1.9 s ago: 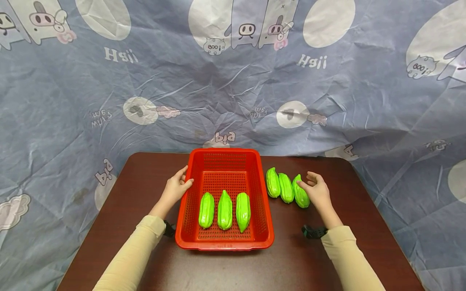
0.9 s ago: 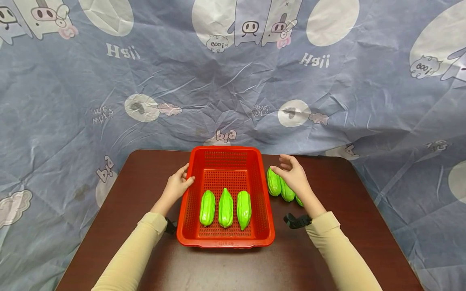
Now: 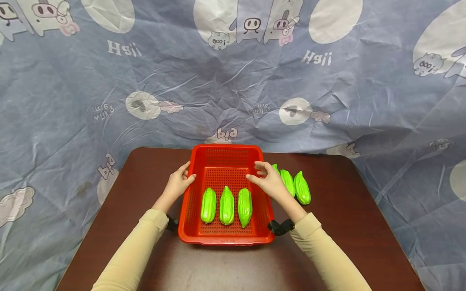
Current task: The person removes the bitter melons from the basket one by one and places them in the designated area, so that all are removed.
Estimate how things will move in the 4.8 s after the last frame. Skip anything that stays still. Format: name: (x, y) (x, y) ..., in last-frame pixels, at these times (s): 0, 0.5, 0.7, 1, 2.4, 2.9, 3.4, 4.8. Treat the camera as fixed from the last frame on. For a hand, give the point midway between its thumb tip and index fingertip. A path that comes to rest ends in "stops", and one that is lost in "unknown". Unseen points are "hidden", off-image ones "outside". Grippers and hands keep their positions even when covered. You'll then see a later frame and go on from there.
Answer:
green bitter melon: (245, 207) (245, 207) (245, 207) (245, 207) (245, 208) (245, 207) (244, 204) (274, 173)
right hand: (256, 170) (249, 178) (248, 180) (246, 184) (247, 197) (247, 199) (248, 195) (279, 163)

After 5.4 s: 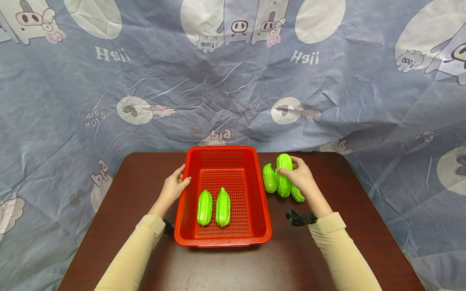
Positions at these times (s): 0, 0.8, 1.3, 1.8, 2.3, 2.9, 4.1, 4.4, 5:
green bitter melon: (285, 174) (289, 186) (285, 196) (280, 204) (276, 211) stops
right hand: (290, 162) (294, 174) (290, 186) (285, 194) (281, 202) (281, 204) (283, 199) (287, 190) (276, 171)

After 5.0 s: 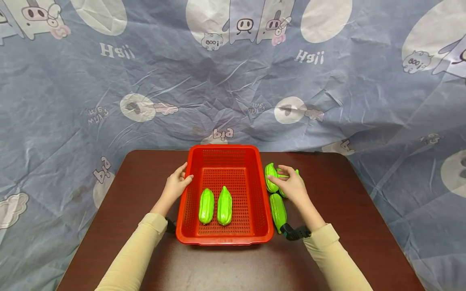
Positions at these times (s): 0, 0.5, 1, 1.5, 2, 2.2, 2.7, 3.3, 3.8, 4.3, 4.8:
green bitter melon: (224, 207) (224, 207) (224, 207) (224, 207) (224, 207) (224, 207) (224, 207) (224, 207) (225, 204) (225, 196) (229, 182)
right hand: (279, 171) (262, 166) (243, 171) (231, 177) (227, 185) (227, 188) (226, 195) (225, 200) (227, 198) (227, 190) (233, 176)

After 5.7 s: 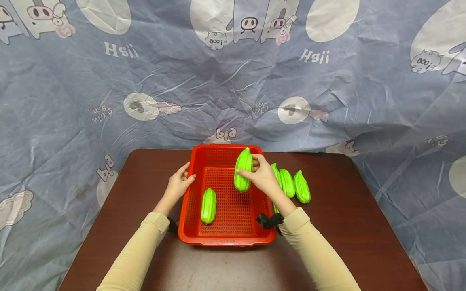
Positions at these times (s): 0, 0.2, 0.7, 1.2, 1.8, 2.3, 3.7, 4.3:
green bitter melon: (243, 171) (249, 169) (267, 170) (282, 172) (295, 179) (302, 187) (300, 210) (299, 213)
right hand: (249, 163) (254, 161) (274, 162) (291, 163) (305, 170) (310, 179) (305, 202) (304, 206)

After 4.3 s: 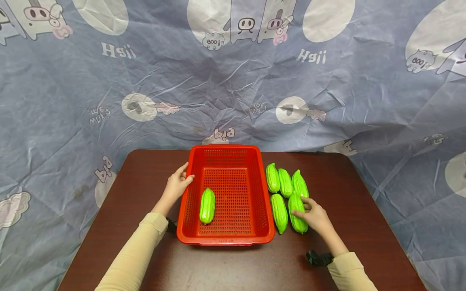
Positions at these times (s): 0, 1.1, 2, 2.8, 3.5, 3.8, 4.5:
right hand: (302, 205) (300, 206) (304, 202) (299, 183) (283, 173) (273, 171) (249, 175)

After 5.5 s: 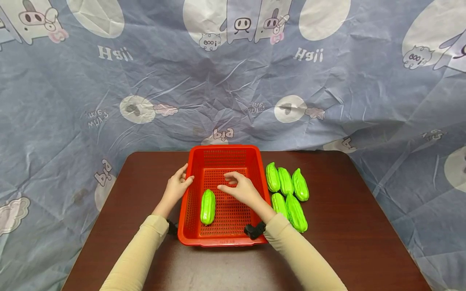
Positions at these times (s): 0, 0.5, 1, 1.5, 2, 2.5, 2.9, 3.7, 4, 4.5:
green bitter melon: (208, 208) (208, 208) (208, 208) (208, 208) (208, 208) (208, 208) (207, 208) (209, 204) (210, 201) (211, 195)
right hand: (226, 182) (221, 181) (215, 184) (212, 186) (212, 191) (211, 197) (210, 199) (212, 195) (212, 191) (214, 185)

